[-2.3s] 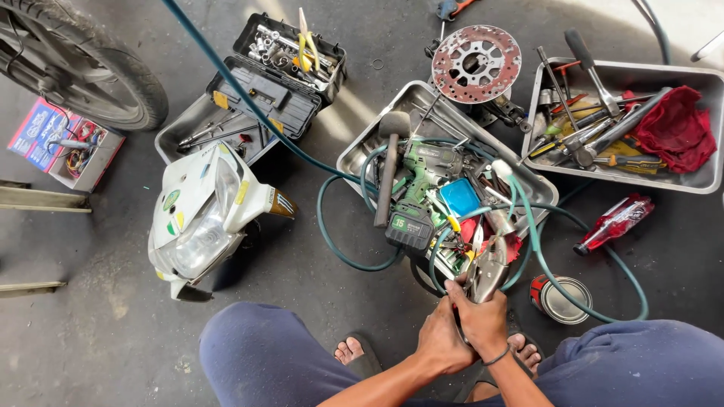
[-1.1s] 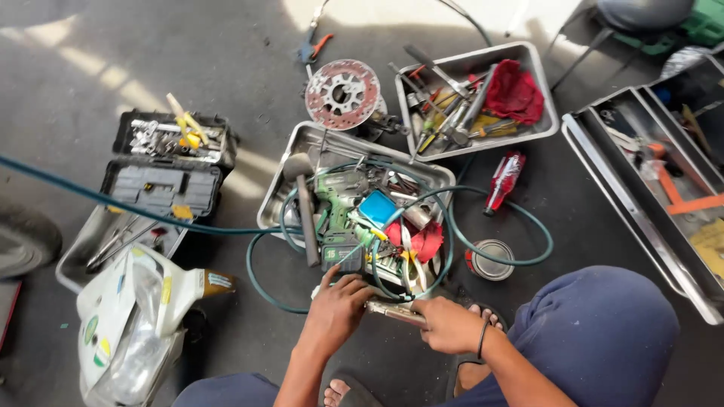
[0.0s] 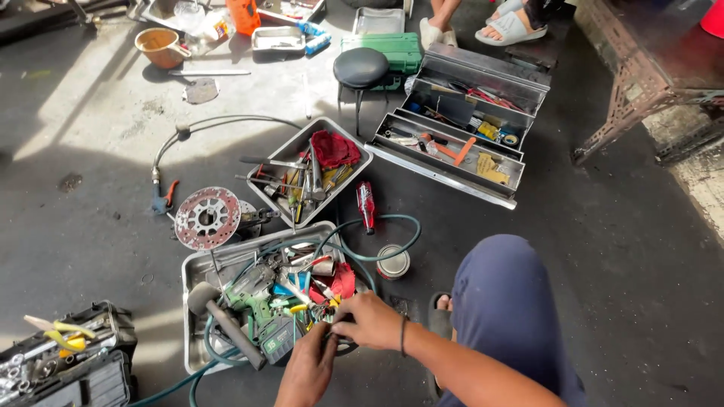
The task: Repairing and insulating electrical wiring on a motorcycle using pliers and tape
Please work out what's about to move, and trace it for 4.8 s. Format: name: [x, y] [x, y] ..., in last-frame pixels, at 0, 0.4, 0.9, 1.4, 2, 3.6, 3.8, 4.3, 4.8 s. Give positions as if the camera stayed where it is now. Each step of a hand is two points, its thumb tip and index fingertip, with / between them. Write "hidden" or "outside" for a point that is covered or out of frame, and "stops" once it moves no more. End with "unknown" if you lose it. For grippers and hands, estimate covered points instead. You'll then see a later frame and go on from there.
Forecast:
red-handled scissors: [489, 97] [489, 97] [489, 97] [496, 92] [445, 210] hidden [530, 143] hidden hidden
thin green wire with white connector: [326, 321] hidden hidden hidden [409, 199] hidden hidden hidden hidden
right hand: [334, 329]/[334, 326] [438, 275]/[443, 272] [509, 116]/[508, 116] [509, 113]/[509, 109] [456, 228]/[453, 236] [493, 169]/[500, 166] [533, 166]/[540, 166] [441, 112]/[447, 110] [377, 197]/[347, 199]

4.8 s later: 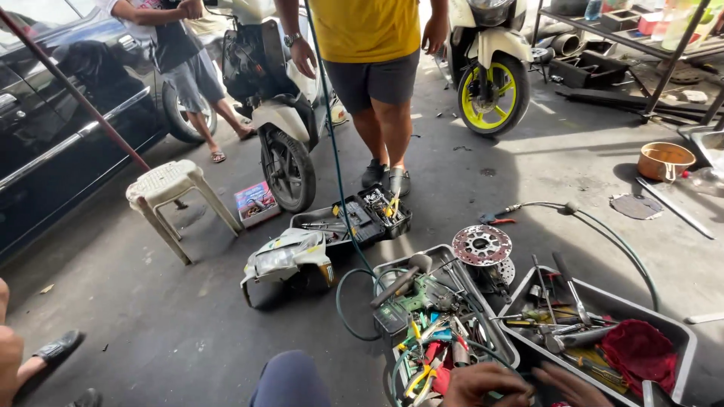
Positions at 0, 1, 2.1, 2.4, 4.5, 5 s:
thin green wire with white connector: hidden [481, 338] [482, 354] [483, 350] hidden [447, 351]
left hand: [532, 396]/[532, 390] [482, 341]/[481, 326] [474, 359]/[491, 351] [479, 359]/[481, 353] [456, 352]/[460, 347] [440, 346]/[443, 344]
right hand: outside/[541, 366] [494, 356]/[495, 346] [496, 365]/[492, 354] [490, 364]/[486, 350] [460, 354]/[470, 361] [450, 354]/[460, 374]

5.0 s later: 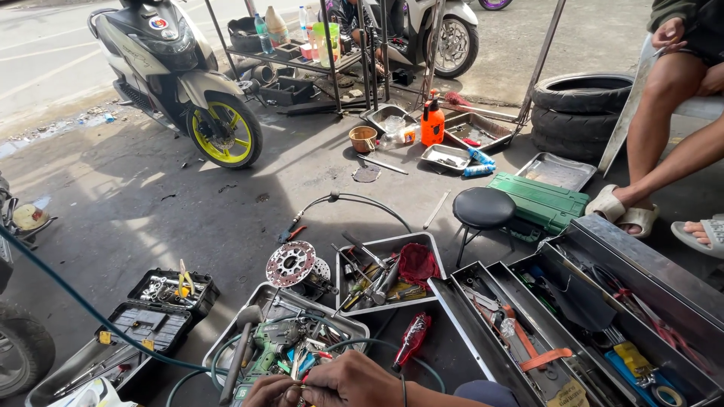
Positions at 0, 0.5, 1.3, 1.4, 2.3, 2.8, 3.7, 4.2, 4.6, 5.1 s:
thin green wire with white connector: [301, 386] [297, 383] [303, 370] [304, 370] [309, 364] hidden hidden hidden hidden outside
roll of black electrical tape: [667, 396] [667, 396] [667, 396] [667, 396] [667, 396] [667, 396] hidden hidden hidden [238, 406]
left hand: [296, 385]/[297, 380] [290, 383]/[292, 379] [302, 380]/[305, 370] [301, 379]/[305, 368] [304, 369]/[310, 359] [313, 373]/[319, 349] unknown
right hand: [301, 390]/[319, 398] [299, 388]/[311, 401] [305, 376]/[302, 377] [304, 379]/[315, 387] [306, 372]/[315, 383] [305, 371]/[301, 383] [656, 383]/[655, 383] unknown

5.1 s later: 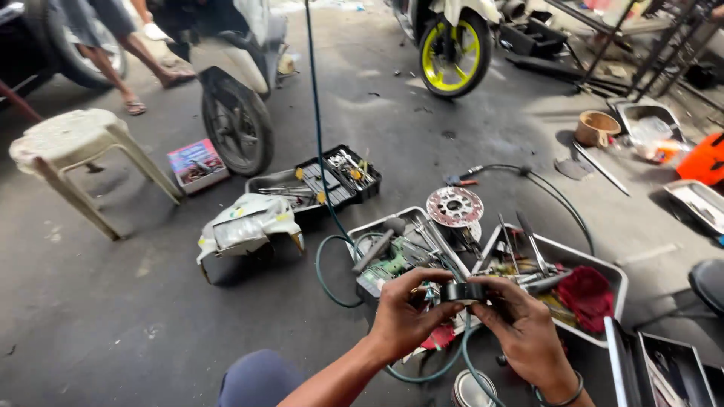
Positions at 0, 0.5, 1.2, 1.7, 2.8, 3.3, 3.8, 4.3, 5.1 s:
roll of black electrical tape: [463, 293] [432, 280] [469, 271] [458, 276] [463, 285] [464, 280] [467, 273] [469, 264] [484, 262]
left hand: [458, 302]/[450, 274] [431, 294]/[429, 288] [433, 281]/[432, 278] [448, 278]/[444, 274] [453, 288]/[450, 285] unknown
right hand: [471, 304]/[467, 278] [449, 303]/[450, 286] [443, 292]/[445, 274] [455, 290]/[461, 270] [452, 306]/[457, 284] unknown

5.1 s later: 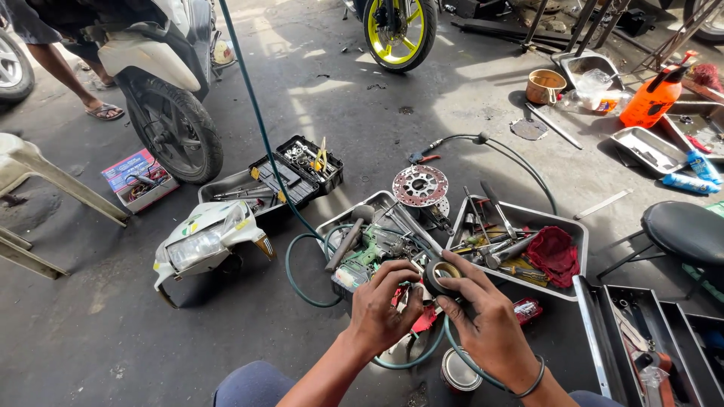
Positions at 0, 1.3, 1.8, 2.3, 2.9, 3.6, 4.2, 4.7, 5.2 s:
thin green wire with white connector: [409, 293] [401, 303] [419, 289] [425, 291] [410, 283] [419, 280] [400, 305] [407, 290] [434, 284]
roll of black electrical tape: [442, 277] [448, 279] [454, 274] [450, 277] [454, 265] [433, 289] [419, 295] [427, 310] [437, 330]
left hand: [418, 287]/[418, 279] [427, 286]/[428, 281] [436, 301]/[427, 278] [435, 292]/[433, 285] [417, 306]/[409, 258] [433, 293]/[421, 273] [399, 269]/[399, 270] [415, 278]/[412, 274] [436, 314]/[433, 310]
right hand: [440, 299]/[437, 283] [446, 300]/[439, 285] [457, 298]/[448, 285] [453, 300]/[444, 288] [470, 278]/[463, 267] [439, 297]/[433, 288] [401, 317]/[405, 304] [400, 319]/[400, 313] [426, 297]/[421, 289]

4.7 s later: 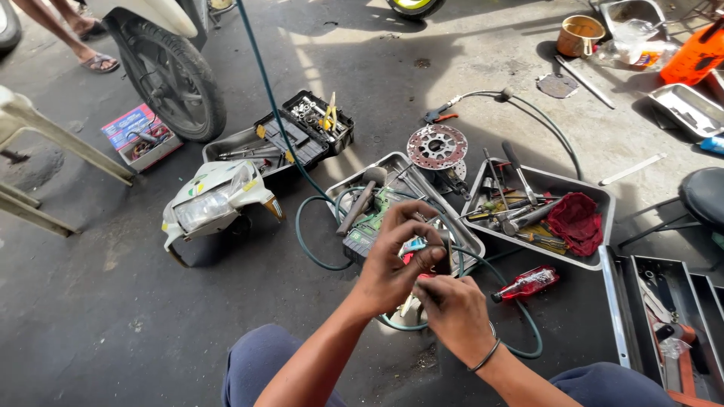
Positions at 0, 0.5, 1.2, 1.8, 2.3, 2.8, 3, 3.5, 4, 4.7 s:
thin green wire with white connector: [428, 260] [460, 256] [462, 279] [458, 277] [457, 276] [457, 276] [455, 273] [435, 267] [443, 278] [435, 283]
roll of black electrical tape: [451, 283] [465, 306] [438, 307] hidden hidden hidden hidden hidden [438, 254] [451, 265]
left hand: [442, 251]/[438, 246] [464, 289]/[461, 284] [457, 310]/[453, 311] [449, 281]/[450, 282] [453, 276]/[455, 272] [451, 278]/[457, 268] [453, 275]/[454, 270] [424, 278]/[434, 268] [444, 274]/[437, 233] [445, 283]/[448, 244]
right hand: [417, 288]/[417, 282] [448, 268]/[442, 259] [433, 297]/[437, 292] [470, 277]/[470, 291] [462, 283]/[463, 293] [466, 281]/[463, 283] [463, 281]/[461, 280] [446, 272]/[446, 275] [460, 276]/[460, 277] [465, 281]/[460, 288]

